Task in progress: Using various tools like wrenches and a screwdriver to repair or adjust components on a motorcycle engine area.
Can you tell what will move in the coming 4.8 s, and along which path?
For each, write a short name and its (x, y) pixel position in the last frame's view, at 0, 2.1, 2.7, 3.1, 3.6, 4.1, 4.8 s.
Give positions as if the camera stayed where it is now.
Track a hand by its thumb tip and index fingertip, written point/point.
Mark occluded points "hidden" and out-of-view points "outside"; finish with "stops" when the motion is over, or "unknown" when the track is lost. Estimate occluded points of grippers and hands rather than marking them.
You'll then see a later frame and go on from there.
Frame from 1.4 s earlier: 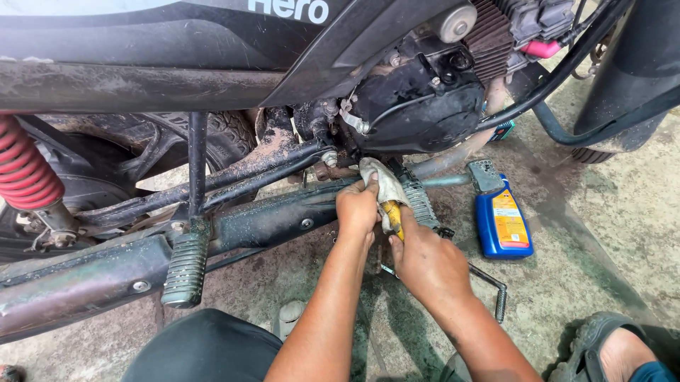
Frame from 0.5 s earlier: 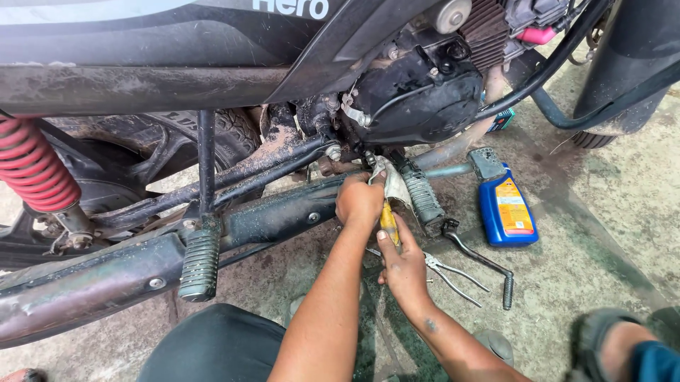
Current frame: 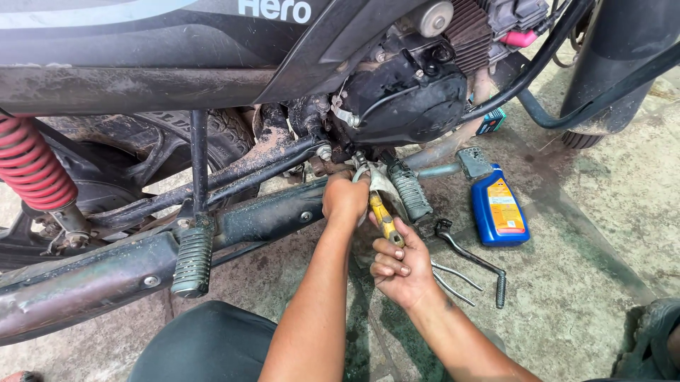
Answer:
dirty white rag: (382, 189) (374, 194) (369, 306) (384, 277) (367, 266) (350, 287) (350, 287)
small black seal ring: hidden hidden hidden hidden (448, 62) (381, 184) (378, 168)
left hand: (368, 176)/(357, 177) (357, 169)/(361, 176) (379, 288)/(374, 268) (392, 269)/(382, 256) (359, 256)/(360, 254) (345, 189)/(342, 173) (343, 171)/(323, 115)
right hand: (397, 221)/(375, 217) (648, 336)/(644, 292) (462, 253)/(471, 257) (478, 83)/(485, 68) (433, 87)/(446, 66) (375, 186)/(379, 183) (371, 171)/(381, 163)

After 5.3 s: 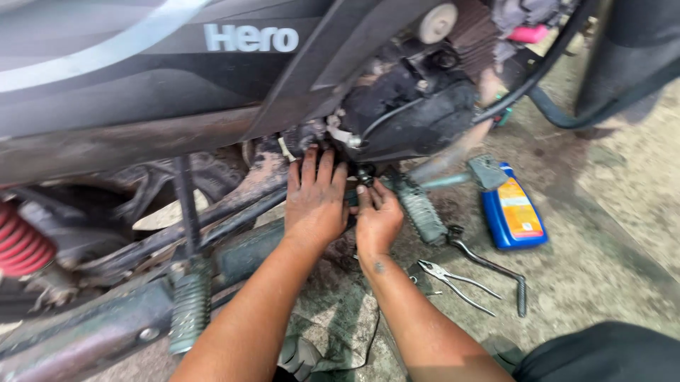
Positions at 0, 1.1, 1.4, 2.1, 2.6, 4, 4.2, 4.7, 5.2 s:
left hand: (346, 201)/(339, 160) (358, 199)/(351, 189) (359, 201)/(350, 193) (357, 191)/(344, 192) (359, 186)/(347, 190) (357, 188)/(341, 186) stops

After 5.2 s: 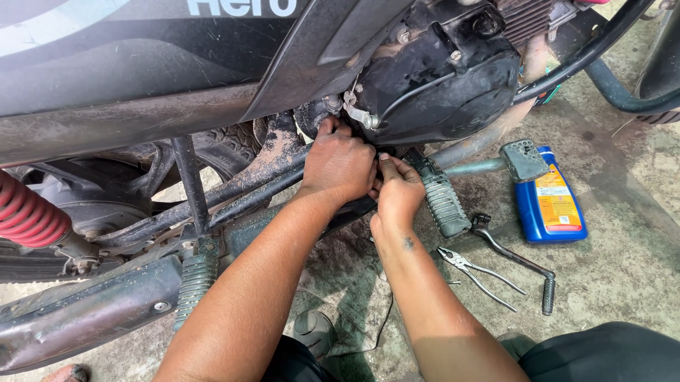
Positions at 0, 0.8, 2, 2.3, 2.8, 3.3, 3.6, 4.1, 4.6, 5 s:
left hand: (372, 167)/(359, 168) (373, 171)/(358, 165) (365, 167)/(356, 164) (358, 160)/(347, 162) (362, 163)/(347, 166) (364, 161)/(351, 164) (366, 161)/(357, 165) (363, 158)/(352, 163) (360, 155)/(353, 160) (356, 157)/(352, 162)
right hand: (386, 154)/(384, 159) (385, 164)/(386, 156) (382, 172)/(383, 158) (371, 178)/(368, 163) (380, 177)/(375, 161) (406, 174)/(406, 170) (663, 257)/(675, 236) outside outside outside

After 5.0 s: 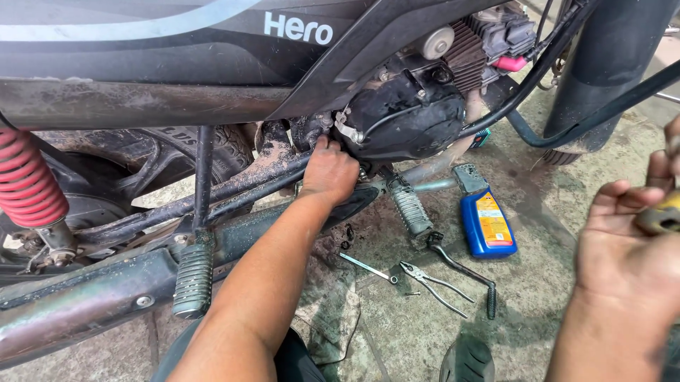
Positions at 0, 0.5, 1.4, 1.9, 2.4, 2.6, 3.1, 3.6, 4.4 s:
yellow-handled screwdriver: (661, 215) (399, 210) (374, 216) (375, 214) (374, 211) (374, 210) (374, 212) (374, 222) (405, 309)
T-handle socket wrench: hidden hidden hidden hidden hidden hidden hidden (625, 322) (476, 272)
left hand: (344, 170)/(339, 175) (366, 179)/(363, 182) (341, 169)/(360, 172) (343, 167)/(361, 170) (342, 166)/(360, 170) (342, 165)/(359, 170) (339, 166)/(357, 171) (338, 163)/(354, 167) (349, 172)/(359, 171)
right hand: outside/(677, 174) (395, 230)/(407, 204) (382, 221)/(370, 218) (382, 218)/(370, 219) (380, 216)/(368, 218) (381, 215)/(368, 216) (379, 215)/(368, 221) (381, 228)/(372, 224) (456, 272)/(455, 275)

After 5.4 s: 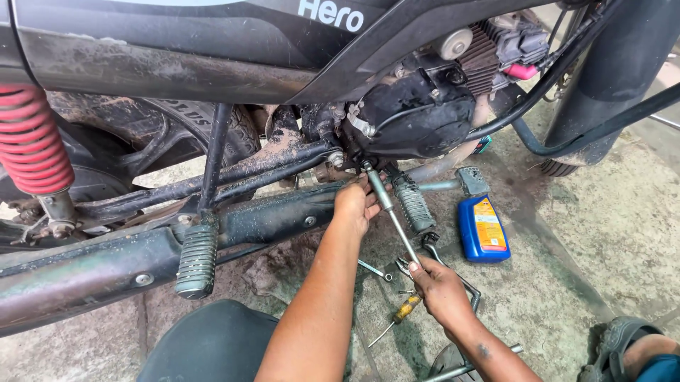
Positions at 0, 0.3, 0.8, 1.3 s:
right hand: (410, 267)/(403, 262) (403, 260)/(394, 253) (444, 363)/(443, 295) (459, 378)/(440, 320)

